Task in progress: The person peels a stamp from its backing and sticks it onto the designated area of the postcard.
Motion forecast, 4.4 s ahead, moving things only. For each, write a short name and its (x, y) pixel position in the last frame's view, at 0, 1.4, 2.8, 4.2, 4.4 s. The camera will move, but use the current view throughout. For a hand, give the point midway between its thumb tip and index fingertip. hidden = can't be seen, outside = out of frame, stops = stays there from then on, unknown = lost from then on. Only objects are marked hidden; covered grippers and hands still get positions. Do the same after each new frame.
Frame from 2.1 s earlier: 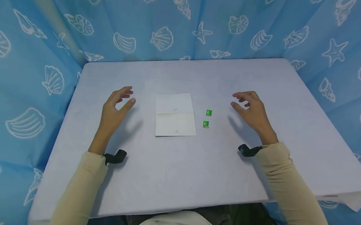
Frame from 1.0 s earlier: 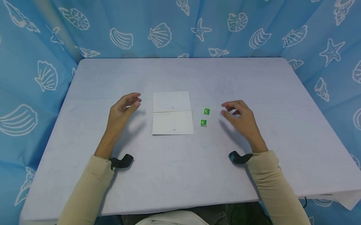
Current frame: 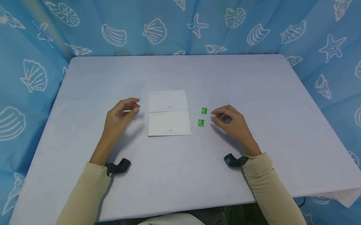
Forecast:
left hand: (143, 105) (146, 106) (148, 108) (152, 111) (152, 112)
right hand: (214, 117) (205, 124) (206, 122) (204, 120) (203, 120)

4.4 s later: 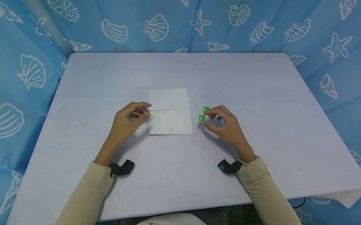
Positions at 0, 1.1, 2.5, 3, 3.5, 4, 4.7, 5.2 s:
green postage stamp: (202, 118) (197, 118) (190, 120) (188, 121) (185, 122) (182, 122) (180, 123) (178, 124)
left hand: (154, 110) (161, 113) (167, 117) (170, 119) (172, 120) (172, 121) (174, 122) (176, 124)
right hand: (206, 119) (201, 119) (195, 121) (193, 122) (189, 124) (187, 124) (185, 124) (183, 125)

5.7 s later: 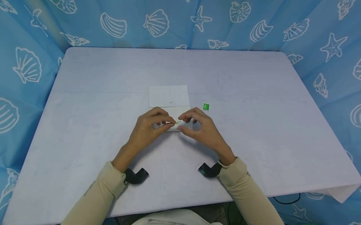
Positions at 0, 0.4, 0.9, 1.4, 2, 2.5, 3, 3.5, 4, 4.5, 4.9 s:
white stamp backing paper: (178, 124) (178, 123) (183, 122) (182, 124) (178, 122) (179, 125) (179, 125) (180, 124) (184, 122) (193, 120) (196, 121)
left hand: (176, 125) (177, 123) (183, 123) (181, 123) (176, 121) (179, 122) (180, 124) (179, 124) (177, 123) (175, 121) (174, 121)
right hand: (183, 124) (183, 123) (185, 125) (185, 127) (186, 123) (183, 125) (183, 125) (185, 124) (192, 120) (199, 118) (202, 119)

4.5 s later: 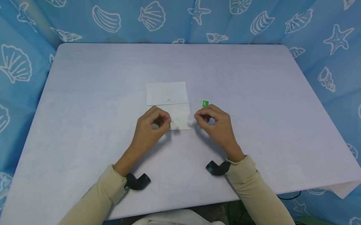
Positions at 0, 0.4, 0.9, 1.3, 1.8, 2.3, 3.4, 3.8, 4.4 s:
white stamp backing paper: (192, 119) (195, 119) (201, 118) (202, 119) (203, 119) hidden hidden hidden hidden
right hand: (198, 117) (201, 117) (206, 116) (208, 117) (212, 111) (189, 123) (181, 126) (184, 124) (186, 122)

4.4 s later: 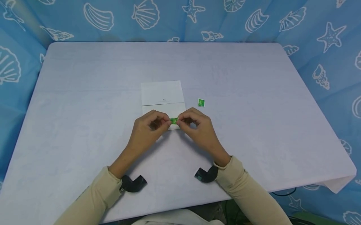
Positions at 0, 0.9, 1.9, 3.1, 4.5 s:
green postage stamp: (174, 121) (179, 111) (181, 103) (179, 93) (178, 88)
left hand: (173, 122) (144, 95) (148, 98) stops
right hand: (181, 122) (185, 112) (188, 104) (185, 94) (185, 89)

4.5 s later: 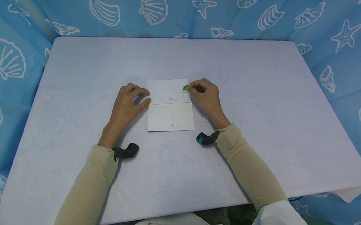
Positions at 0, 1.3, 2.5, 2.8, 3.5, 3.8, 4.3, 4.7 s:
right hand: (192, 89) (191, 87) (190, 86) (187, 88) (185, 91) (185, 91) (188, 87) (187, 90)

